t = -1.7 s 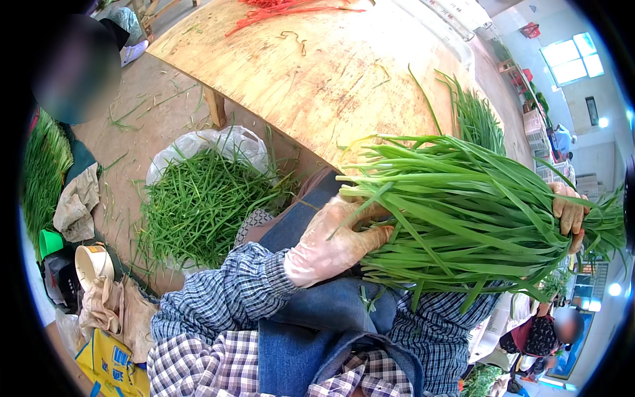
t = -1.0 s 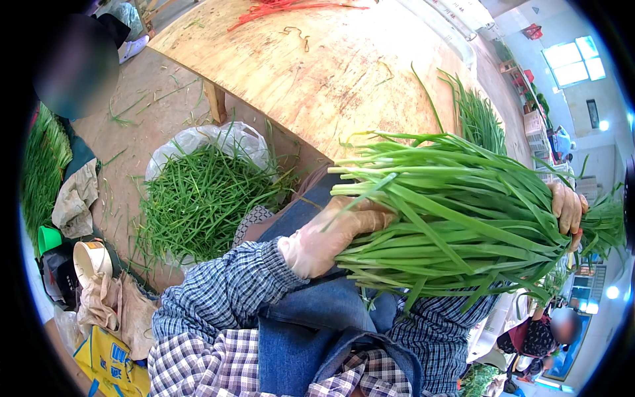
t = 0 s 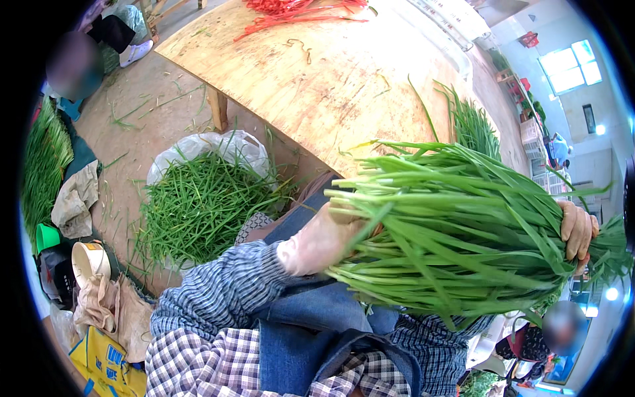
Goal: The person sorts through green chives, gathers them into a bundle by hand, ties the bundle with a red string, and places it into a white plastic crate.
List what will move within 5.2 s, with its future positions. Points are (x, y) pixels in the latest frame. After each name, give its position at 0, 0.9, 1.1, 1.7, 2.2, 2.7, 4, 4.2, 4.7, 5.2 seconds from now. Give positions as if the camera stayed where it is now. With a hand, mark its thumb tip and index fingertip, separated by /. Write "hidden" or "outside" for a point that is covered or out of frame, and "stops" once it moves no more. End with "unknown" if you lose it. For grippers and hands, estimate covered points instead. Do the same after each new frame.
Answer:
bunch of green chives: (471, 230) (465, 207) (467, 208) (455, 212) (452, 200) (423, 139) (411, 125) (407, 127) (406, 124) (403, 128)
left hand: (367, 229)/(377, 217) (349, 222)/(351, 203) (312, 216)/(318, 211) (331, 240)/(380, 203) (353, 258)/(403, 212) (201, 180)/(211, 172) (355, 219)/(361, 205) (270, 228)/(272, 223) (364, 188)/(374, 171) (328, 232)/(354, 212)
right hand: (580, 267)/(588, 238) (565, 194)/(555, 196) (570, 204)/(561, 204) (554, 203)/(547, 201) (541, 186)/(539, 171) (508, 115)/(499, 110) (477, 92)/(475, 88) (480, 95)/(476, 88) (478, 84)/(473, 92) (477, 88)/(474, 95)

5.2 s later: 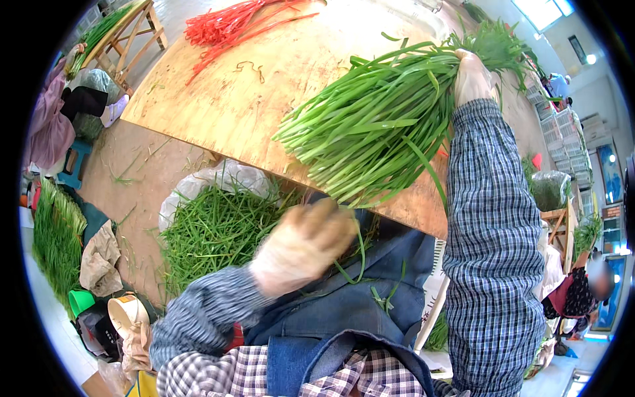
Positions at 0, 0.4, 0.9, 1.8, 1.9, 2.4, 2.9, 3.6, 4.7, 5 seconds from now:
bunch of green chives: (389, 114) (392, 115) (401, 121) (398, 121) (393, 119) (400, 115) (403, 122) (408, 127) (415, 140) (416, 137)
left hand: (327, 247)/(349, 222) (252, 256)/(257, 238) (296, 244)/(294, 241) (256, 254)/(258, 251) (213, 263)/(219, 255) (334, 168)/(342, 151) (267, 225)/(288, 204) (320, 164)/(303, 164) (211, 248)/(202, 235) (334, 217)/(325, 185)
right hand: (455, 49)/(454, 58) (455, 55)/(455, 63) (465, 58)/(464, 65) (473, 63)/(461, 62) (464, 58)/(455, 58) (461, 60)/(458, 63) (473, 64)/(459, 61) (480, 74)/(469, 72) (495, 95)/(485, 92) (495, 97)/(488, 96)

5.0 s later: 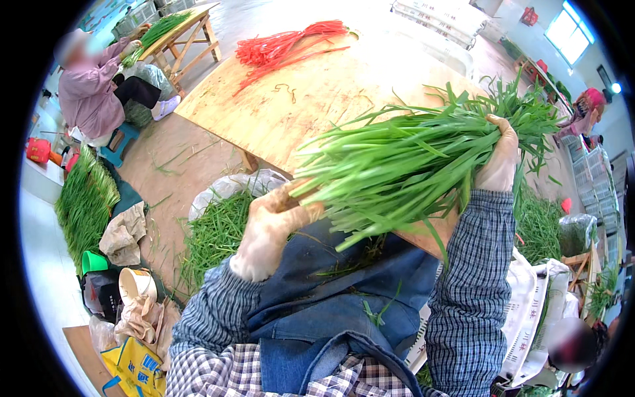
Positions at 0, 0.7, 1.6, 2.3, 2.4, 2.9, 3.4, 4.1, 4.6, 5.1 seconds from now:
bunch of green chives: (417, 159) (423, 162) (454, 222) (464, 252) (464, 253) (462, 258) (468, 275) (461, 274) (464, 273) (456, 283)
left hand: (321, 207)/(322, 185) (320, 188)/(334, 180) (318, 220)/(333, 200) (348, 258)/(357, 239) (356, 266)/(366, 236) (368, 272)/(383, 249) (245, 250)/(250, 242) (245, 224)/(251, 218) (350, 256)/(346, 252) (204, 245)/(207, 239)
right hand: (490, 118)/(486, 119) (495, 119)/(488, 120) (542, 170)/(532, 153) (558, 222)/(555, 196) (559, 221)/(555, 198) (554, 229)/(553, 199) (579, 240)/(575, 233) (574, 235)/(573, 230) (578, 237)/(575, 234) (581, 238)/(577, 238)

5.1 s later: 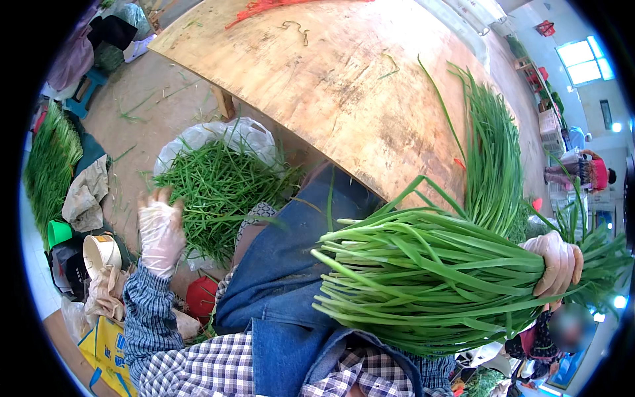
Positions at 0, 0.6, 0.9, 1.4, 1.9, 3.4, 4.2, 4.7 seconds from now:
bunch of green chives: (456, 276) (439, 192) (389, 142) (382, 142) (382, 142) (419, 153) (413, 152) (415, 148)
loose long chive leaves: hidden hidden hidden hidden hidden hidden (360, 156) (337, 169)
left hand: (175, 214)/(179, 206) (295, 181)/(352, 194) (345, 180)/(335, 161) (229, 159)/(228, 174) (281, 155)/(292, 170) (389, 216)/(375, 219) (367, 196)/(358, 191) (360, 205)/(363, 197)
right hand: (579, 270)/(577, 270) (549, 135)/(535, 100) (457, 68)/(445, 64) (522, 119)/(502, 89) (481, 209)/(472, 190) (409, 232)/(386, 201) (395, 230)/(373, 208) (387, 227)/(371, 207)

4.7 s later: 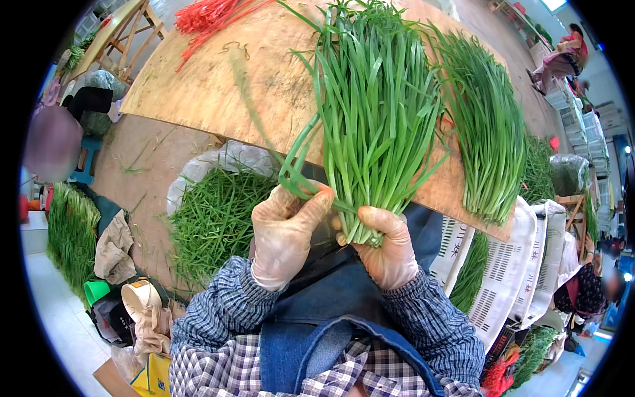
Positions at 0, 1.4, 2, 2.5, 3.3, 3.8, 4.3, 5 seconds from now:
bunch of green chives: (375, 119) (388, 111) (381, 111) (438, 60) (351, 101) (351, 99) (354, 113) (350, 100)
loose long chive leaves: (293, 169) (201, 203) hidden hidden hidden hidden hidden hidden
left hand: (326, 196)/(328, 187) (200, 266)/(205, 261) (355, 253)/(342, 173) (346, 242)/(350, 207) (285, 185)/(293, 161) (345, 172)/(357, 148) (317, 73)/(335, 57) (332, 36)/(330, 40)
right hand: (365, 211)/(348, 193) (377, 194)/(357, 182) (368, 206)/(348, 192) (439, 181)/(422, 162) (368, 237)/(366, 216) (343, 248)/(345, 233) (337, 249)/(343, 231) (330, 246)/(342, 221)

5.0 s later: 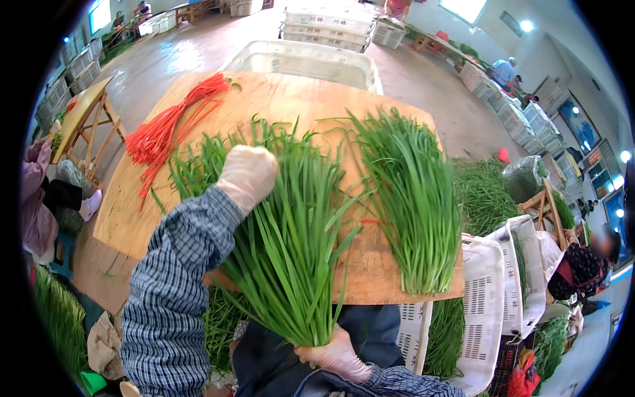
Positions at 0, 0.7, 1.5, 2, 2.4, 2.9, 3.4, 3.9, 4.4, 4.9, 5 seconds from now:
bunch of green chives: (288, 223) (293, 233) (302, 239) (262, 254) (262, 269) (259, 276) (287, 188) (381, 174) (438, 211) (434, 210) (430, 206)
left hand: (261, 167)/(260, 171) (282, 303)/(272, 266) (179, 209)/(177, 189) (265, 346)/(262, 300) (270, 332)/(271, 314) (281, 346)/(272, 315) (319, 279)/(299, 217) (393, 210)/(390, 194) (468, 236)/(460, 236) (455, 237)/(440, 239) (453, 240)/(439, 238)
right hand: (296, 348)/(304, 324) (307, 353)/(303, 340) (311, 354)/(307, 340) (263, 371)/(256, 348) (259, 376)/(252, 363) (284, 311)/(276, 294) (280, 264)/(289, 181) (387, 139)/(370, 125) (462, 201)/(451, 197) (452, 204)/(471, 188) (434, 209)/(458, 186)

